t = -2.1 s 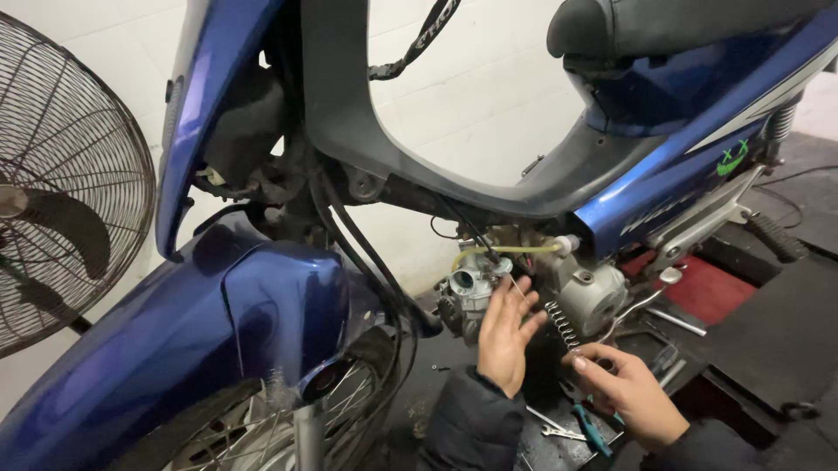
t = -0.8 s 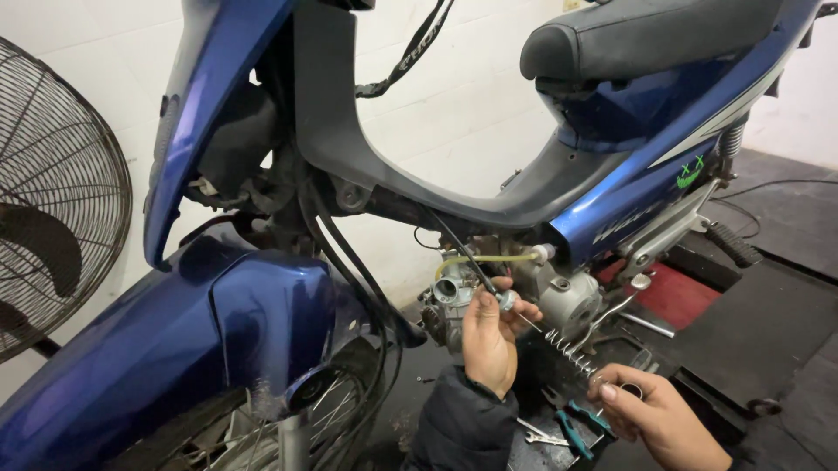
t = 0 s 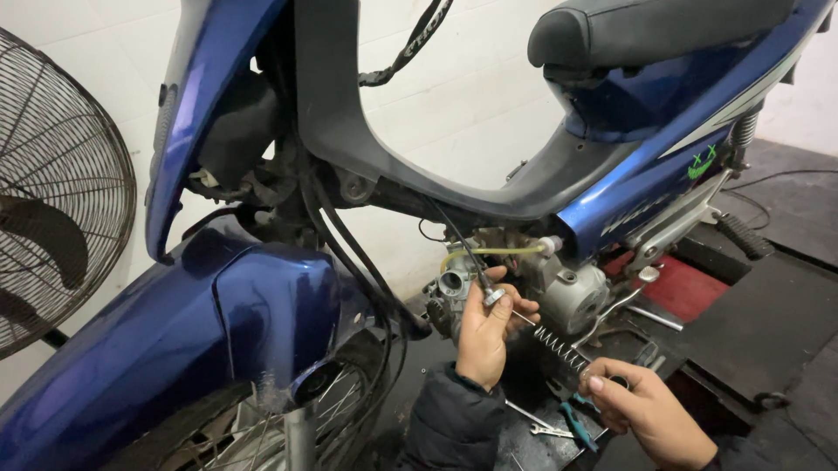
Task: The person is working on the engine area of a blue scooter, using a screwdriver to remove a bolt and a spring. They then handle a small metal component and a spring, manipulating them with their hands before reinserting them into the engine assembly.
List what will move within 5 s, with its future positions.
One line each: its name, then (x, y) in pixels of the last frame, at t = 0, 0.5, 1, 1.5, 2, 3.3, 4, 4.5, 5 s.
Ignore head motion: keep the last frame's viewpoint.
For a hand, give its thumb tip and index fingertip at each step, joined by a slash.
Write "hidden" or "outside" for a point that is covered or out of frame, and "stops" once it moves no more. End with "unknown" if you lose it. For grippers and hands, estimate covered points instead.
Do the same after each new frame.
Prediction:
metal coil spring: (560, 348) (532, 327) (519, 319) (522, 317) (522, 315) hidden hidden hidden hidden
dark cylindrical throttle slide: (617, 383) (573, 347) (565, 343) (563, 345) (563, 344) (558, 333) (564, 337) (554, 335) hidden
black throttle cable: (473, 260) (478, 260) (475, 258) (480, 254) (485, 253) (463, 242) (465, 241) (475, 242) (465, 247)
round silver carburetor cap: (492, 297) (500, 298) (497, 294) (505, 291) (511, 291) (499, 296) (504, 298) (508, 303) (505, 306)
left hand: (505, 295)/(503, 272) (510, 300)/(508, 271) (474, 284)/(503, 268) (480, 272)/(507, 261) (473, 266)/(513, 274) (475, 257)/(498, 285) (476, 258)/(498, 287) (486, 261)/(506, 293) (480, 266)/(500, 297)
right hand: (592, 381)/(586, 391) (550, 348)/(547, 364) (542, 341)/(534, 354) (541, 341)/(533, 353) (540, 343)/(534, 353) (538, 331)/(531, 341) (541, 338)/(535, 338) (529, 336)/(523, 334) (530, 332)/(523, 329)

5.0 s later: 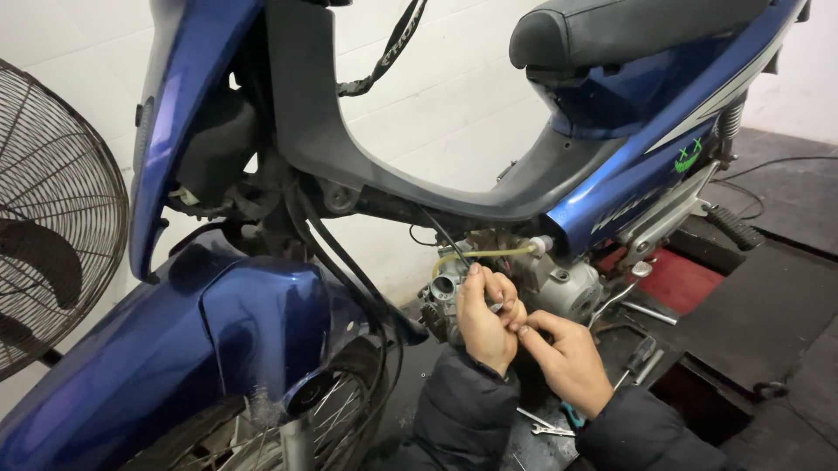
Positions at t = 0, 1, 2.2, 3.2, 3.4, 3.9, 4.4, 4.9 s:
dark cylindrical throttle slide: hidden hidden (582, 323) (560, 319) (563, 323) (584, 350) (586, 362) (592, 370)
black throttle cable: (454, 249) (460, 232) (460, 229) (461, 230) (460, 232) (459, 230) (455, 231) (425, 224)
left hand: (471, 267)/(491, 298) (547, 354)/(530, 315) (517, 300)/(516, 293) (525, 306)/(525, 299) (526, 308)/(525, 300) (525, 306)/(525, 298) (522, 305)/(522, 298) (509, 290)/(503, 282)
right hand: (523, 332)/(517, 328) (542, 329)/(546, 348) (580, 346)/(553, 308) (584, 317)/(550, 306) (585, 316)/(552, 306) (599, 331)/(575, 340) (599, 340)/(578, 351) (609, 369)/(587, 361)

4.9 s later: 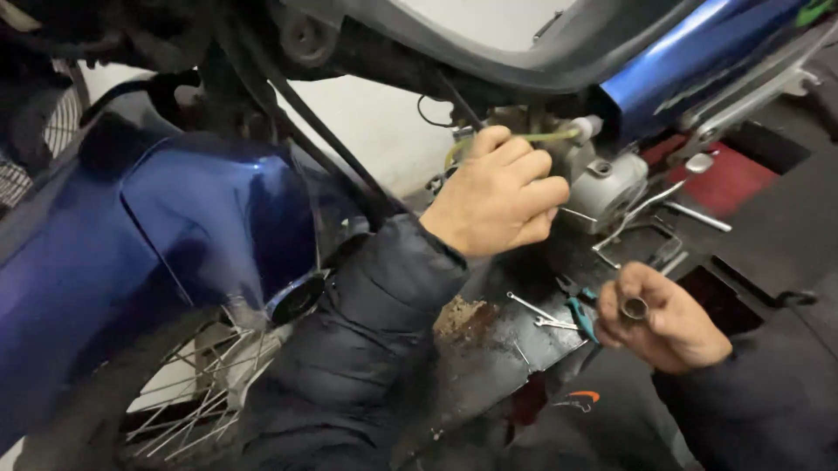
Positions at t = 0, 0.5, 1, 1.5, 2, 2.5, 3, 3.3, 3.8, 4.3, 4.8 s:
metal coil spring: hidden hidden (584, 213) (556, 206) (516, 262) (491, 296) (475, 319) stops
dark cylindrical throttle slide: (634, 309) (634, 305) (642, 320) (646, 322) (649, 321) (651, 295) (639, 314) (624, 324) (611, 336) (612, 345) (619, 357)
black throttle cable: (466, 110) (466, 111) (476, 107) (472, 104) (515, 136) stops
left hand: (553, 210)/(548, 200) (556, 203)/(538, 185) (560, 220)/(544, 192) (530, 189)/(527, 188) (562, 246)/(568, 235) (498, 282)/(498, 264) (474, 332)/(465, 313) (497, 343)/(489, 333) (494, 341)/(490, 336) (543, 330)/(547, 325) (607, 349)/(614, 344)
right hand: (659, 311)/(629, 297) (655, 310)/(633, 290) (659, 324)/(639, 308) (665, 328)/(645, 314) (668, 327)/(646, 313) (674, 308)/(648, 295) (655, 319)/(637, 304) (639, 325)/(621, 311) (626, 337)/(608, 328) (630, 347)/(607, 335) (638, 361)/(619, 348)

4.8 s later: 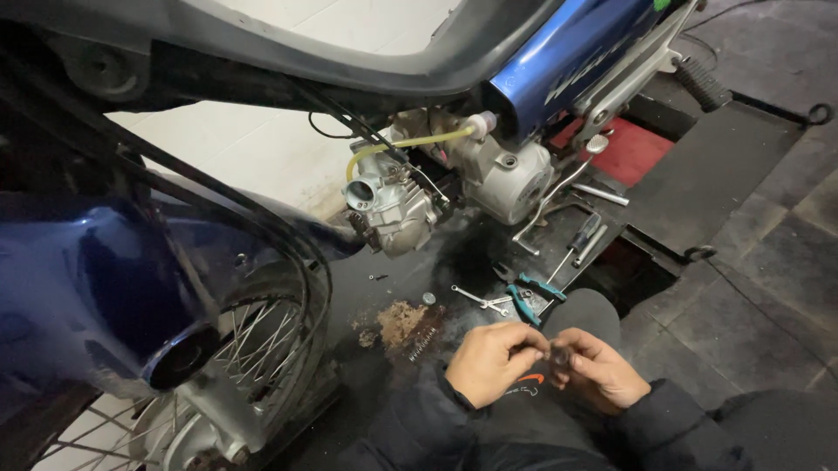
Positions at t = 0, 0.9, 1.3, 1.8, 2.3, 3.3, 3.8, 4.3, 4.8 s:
dark cylindrical throttle slide: (559, 356) (553, 362) (566, 363) (586, 343) (576, 351) (554, 364) (568, 369) (585, 378) (578, 377)
left hand: (535, 352)/(542, 346) (537, 359)/(540, 350) (532, 353)/(528, 342) (532, 363)/(526, 361) (569, 458)/(544, 431) outside/(533, 430) outside/(546, 454) (563, 466)/(549, 463) (572, 466)/(561, 464)
right hand: (576, 357)/(558, 346) (561, 364)/(548, 353) (579, 359)/(566, 348) (600, 351)/(579, 332) (590, 355)/(574, 337) (562, 367)/(551, 354) (581, 370)/(567, 360) (602, 380)/(589, 370) (594, 380)/(580, 370)

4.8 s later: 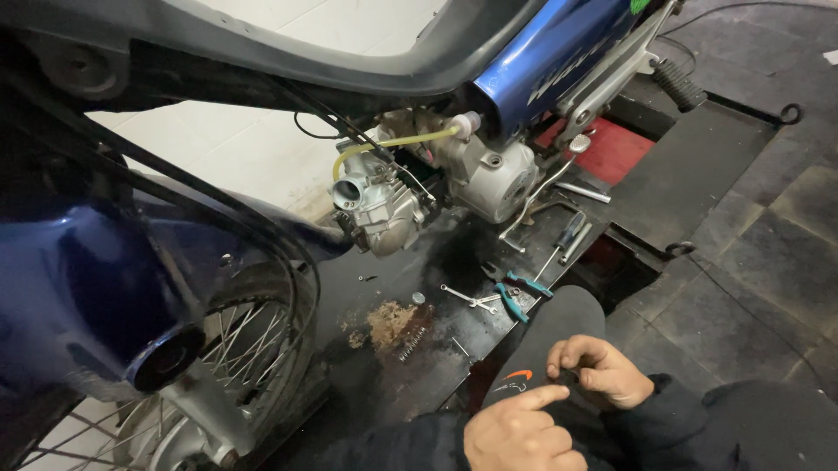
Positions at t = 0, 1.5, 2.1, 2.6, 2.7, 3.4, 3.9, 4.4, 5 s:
dark cylindrical throttle slide: (568, 375) (545, 374) (540, 378) (535, 371) (536, 371) (500, 311) (489, 303) (487, 314) (526, 349)
dark-handled screwdriver: (559, 243) (559, 243) (559, 243) (559, 243) (559, 243) (559, 240) (549, 239) (594, 243) (610, 369)
left hand: (563, 463)/(552, 462) outside/(525, 439) outside/(512, 442) outside/(520, 438) (545, 447)/(515, 422) (510, 314)/(504, 293) (497, 308)/(490, 288) (503, 316)/(491, 298) (543, 367)/(541, 336)
right hand: (584, 378)/(570, 368) (548, 368)/(534, 368) (547, 363)/(530, 377) (542, 363)/(527, 363) (550, 362)/(538, 361) (556, 225)/(583, 224) (541, 237)/(566, 236) (606, 230)/(596, 234) (626, 389)/(638, 362)

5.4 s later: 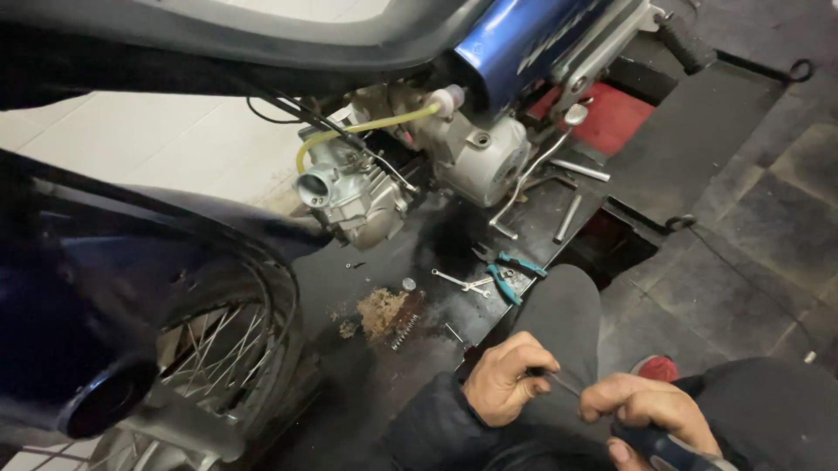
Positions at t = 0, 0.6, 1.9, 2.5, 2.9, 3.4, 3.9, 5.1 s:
dark cylindrical throttle slide: (534, 372) (541, 387) (543, 387) (550, 394) (557, 406) (573, 420) (575, 419) (488, 389)
dark-handled screwdriver: (615, 423) (612, 434) (657, 444) (621, 441) (637, 459) (649, 470) (680, 464) (565, 239)
left hand: (556, 390)/(553, 365) (560, 406)/(556, 379) (565, 415)/(563, 368) (578, 421)/(570, 385) (583, 424)/(579, 400) (594, 453)/(588, 412) (594, 446)/(586, 414) (498, 399)/(500, 380)
right hand: (614, 442)/(628, 419) (595, 449)/(632, 445) outside (654, 458)/(658, 463) outside/(627, 443) outside/(658, 461) outside/(666, 459) (568, 253)/(574, 235)

